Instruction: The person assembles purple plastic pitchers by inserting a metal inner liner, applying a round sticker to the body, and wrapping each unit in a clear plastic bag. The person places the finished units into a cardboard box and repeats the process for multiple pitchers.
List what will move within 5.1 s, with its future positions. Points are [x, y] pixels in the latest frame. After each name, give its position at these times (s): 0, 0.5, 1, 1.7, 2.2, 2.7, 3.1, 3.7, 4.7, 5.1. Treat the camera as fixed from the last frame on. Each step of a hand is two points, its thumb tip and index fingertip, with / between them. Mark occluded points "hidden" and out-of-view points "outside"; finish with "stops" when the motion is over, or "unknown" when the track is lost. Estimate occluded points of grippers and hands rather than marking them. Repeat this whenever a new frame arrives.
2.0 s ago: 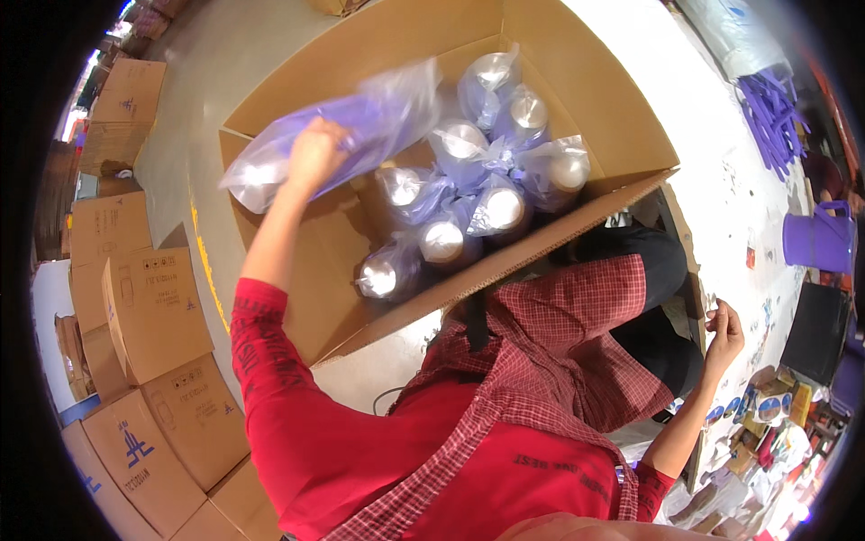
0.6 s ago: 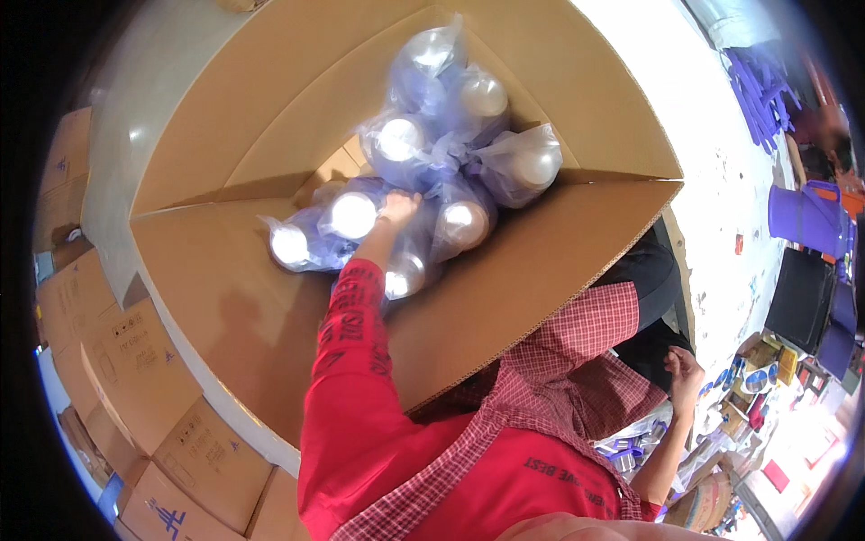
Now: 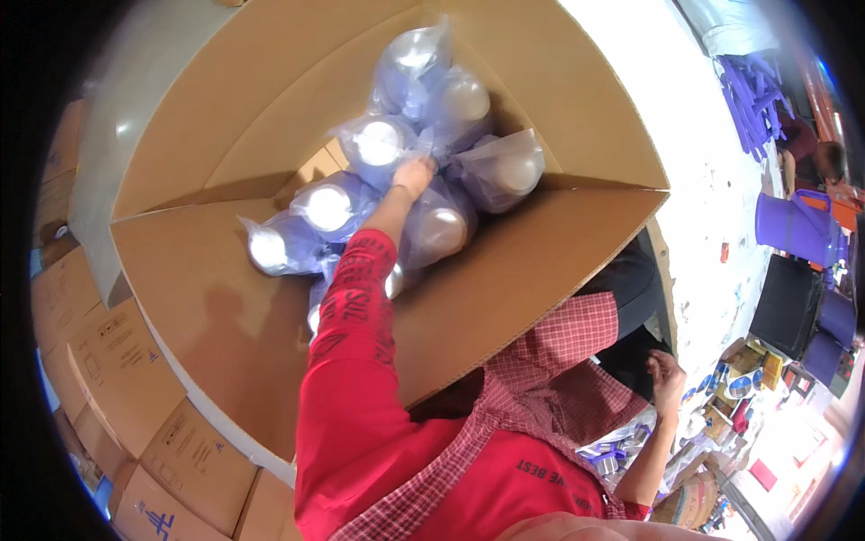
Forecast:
purple plastic pitcher: [793, 227] [793, 227] [793, 227] [793, 227] [793, 227] [793, 227] [791, 223] [783, 314] [627, 369] [627, 369]
strip of round stickers: [702, 395] [702, 395] [702, 395] [702, 395] [702, 395] [702, 395] [702, 395] [702, 395] [680, 389] [684, 386]
left hand: [427, 170]/[430, 166] [446, 177]/[447, 169] [327, 264]/[329, 258] [338, 248]/[337, 249] [379, 213]/[383, 205] [363, 214]/[367, 208] [341, 227]/[343, 220] [791, 243]/[793, 210] [667, 419]/[670, 408] [665, 414]/[668, 406]
right hand: [653, 360]/[653, 355] [644, 358]/[644, 353] [650, 358]/[651, 351] [653, 387]/[656, 378] [659, 398]/[663, 389] [741, 325]/[752, 320] [833, 232]/[850, 243] [808, 366]/[811, 363] [667, 417]/[673, 417] [665, 424]/[669, 427]

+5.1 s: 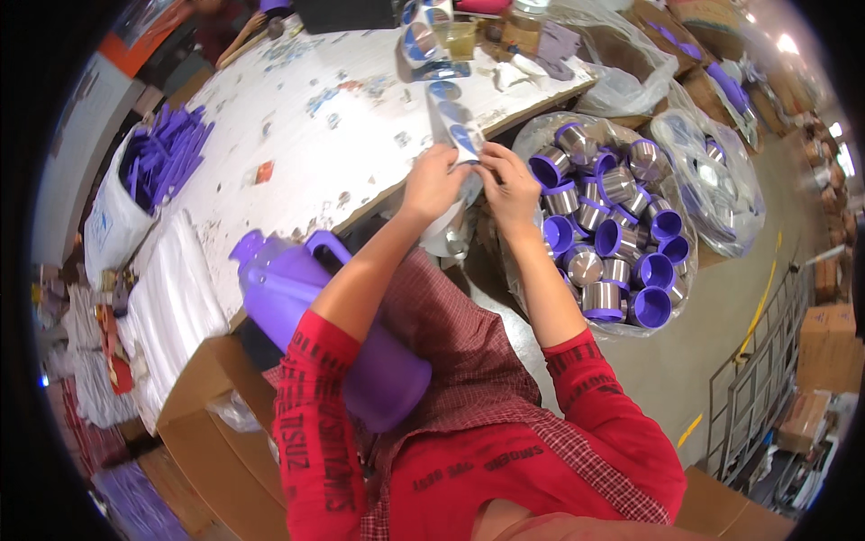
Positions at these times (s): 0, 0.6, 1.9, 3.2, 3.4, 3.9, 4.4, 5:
purple plastic pitcher: [335, 333] [335, 333] [341, 326] [341, 316] [313, 332] [315, 327] [318, 313] [325, 321]
steel cup cap with purple rim: hidden hidden hidden [328, 157] [245, 242] [255, 247] [254, 239] [256, 235]
clear plastic bag: hidden hidden hidden hidden hidden hidden [190, 302] [253, 252]
round blue and red sticker: [465, 143] [442, 454] [378, 380] hidden hidden hidden hidden hidden
strip of round stickers: [454, 124] [445, 142] stops
left hand: [468, 171]/[462, 162] [328, 399]/[336, 361] [358, 388]/[326, 363] [225, 237]/[254, 203] [233, 257]/[227, 219] [246, 261]/[248, 227] [184, 269]/[181, 277] [251, 226]/[265, 222]
right hand: [481, 167]/[484, 159] [440, 418]/[450, 410] [400, 368]/[410, 363] [365, 187]/[388, 106] [262, 231]/[252, 183] [278, 228]/[268, 197] [280, 212]/[278, 191] [319, 191]/[312, 198]

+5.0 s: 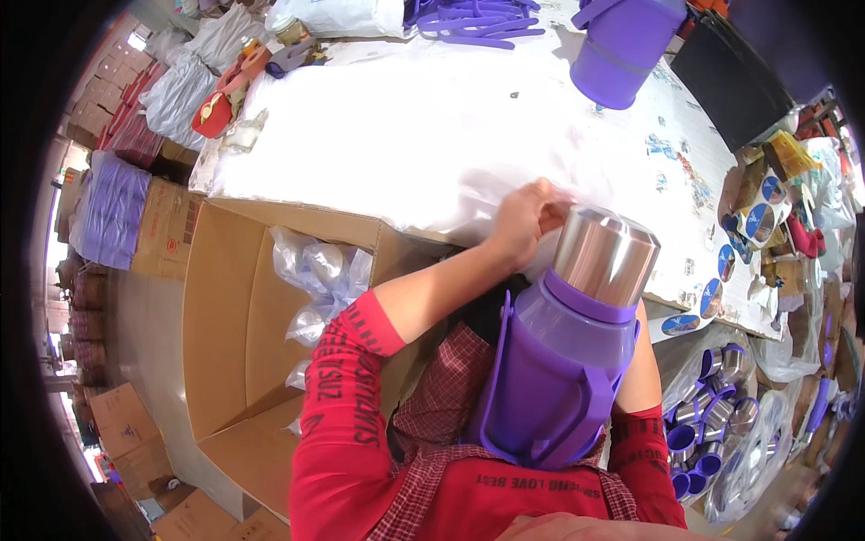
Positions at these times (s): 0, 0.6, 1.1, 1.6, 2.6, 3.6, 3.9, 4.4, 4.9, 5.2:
purple plastic pitcher: [561, 365] [561, 365] [508, 410] [246, 321] [291, 329] [291, 324] [294, 315] [289, 319] [282, 323] [282, 323]
purple plastic pitcher: [622, 49] [622, 49] [622, 49] [622, 49] [622, 49] [622, 49] [622, 49] [622, 49] [630, 45] [672, 157]
steel cup cap with purple rim: [604, 260] [604, 260] [507, 257] [241, 418] [277, 340] [278, 328] [284, 318] [278, 320] [270, 324] [270, 324]
clear plastic bag: [507, 196] [562, 352] [506, 432] [242, 312] [284, 332] [285, 325] [289, 316] [284, 319] stops
left hand: [543, 184]/[558, 199] [444, 431]/[442, 430] [516, 345]/[539, 347] [226, 374]/[217, 363] [313, 306]/[310, 297] [327, 315]/[328, 304] [331, 306]/[336, 304] [302, 319]/[287, 314] [329, 311]/[327, 300] [433, 162]/[448, 133]
right hand: [613, 228]/[598, 220] [576, 470]/[566, 463] [598, 459]/[590, 451] [600, 209]/[595, 201] [607, 247]/[605, 249] [602, 255]/[601, 257] [606, 259]/[603, 259] [655, 163]/[661, 144] [696, 20]/[694, 6] [766, 116]/[770, 114]

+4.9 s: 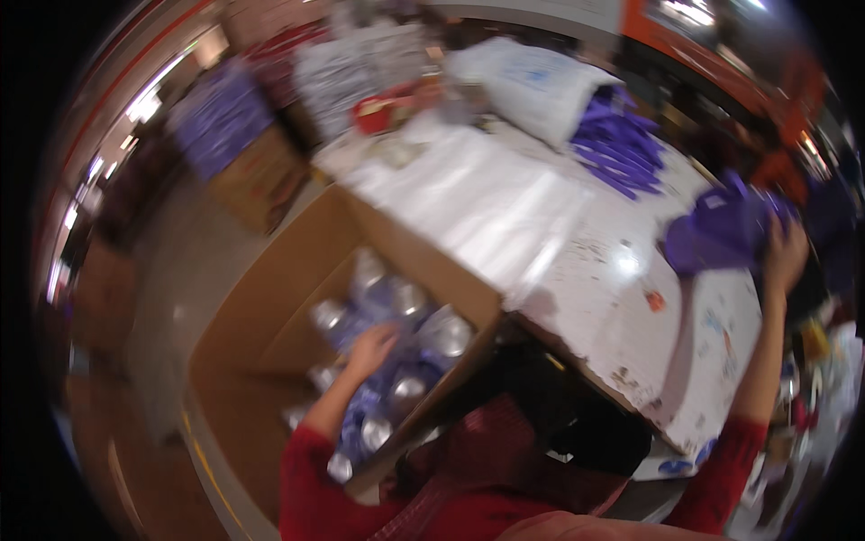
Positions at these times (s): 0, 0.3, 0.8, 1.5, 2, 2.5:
purple plastic pitcher: [723, 230] [723, 325] [555, 439] stops
strip of round stickers: [672, 467] [672, 467] [672, 467] [707, 468] [723, 455] [700, 480]
left hand: [394, 339]/[396, 330] [584, 276]/[598, 261] [630, 345]/[618, 318] [694, 456]/[682, 452] [698, 467]/[695, 463] [704, 461]/[712, 440]
right hand: [776, 221]/[780, 208] [790, 310]/[794, 309] [692, 477]/[700, 472] [677, 477]/[699, 472] [707, 467]/[714, 463] [630, 505]/[635, 507]

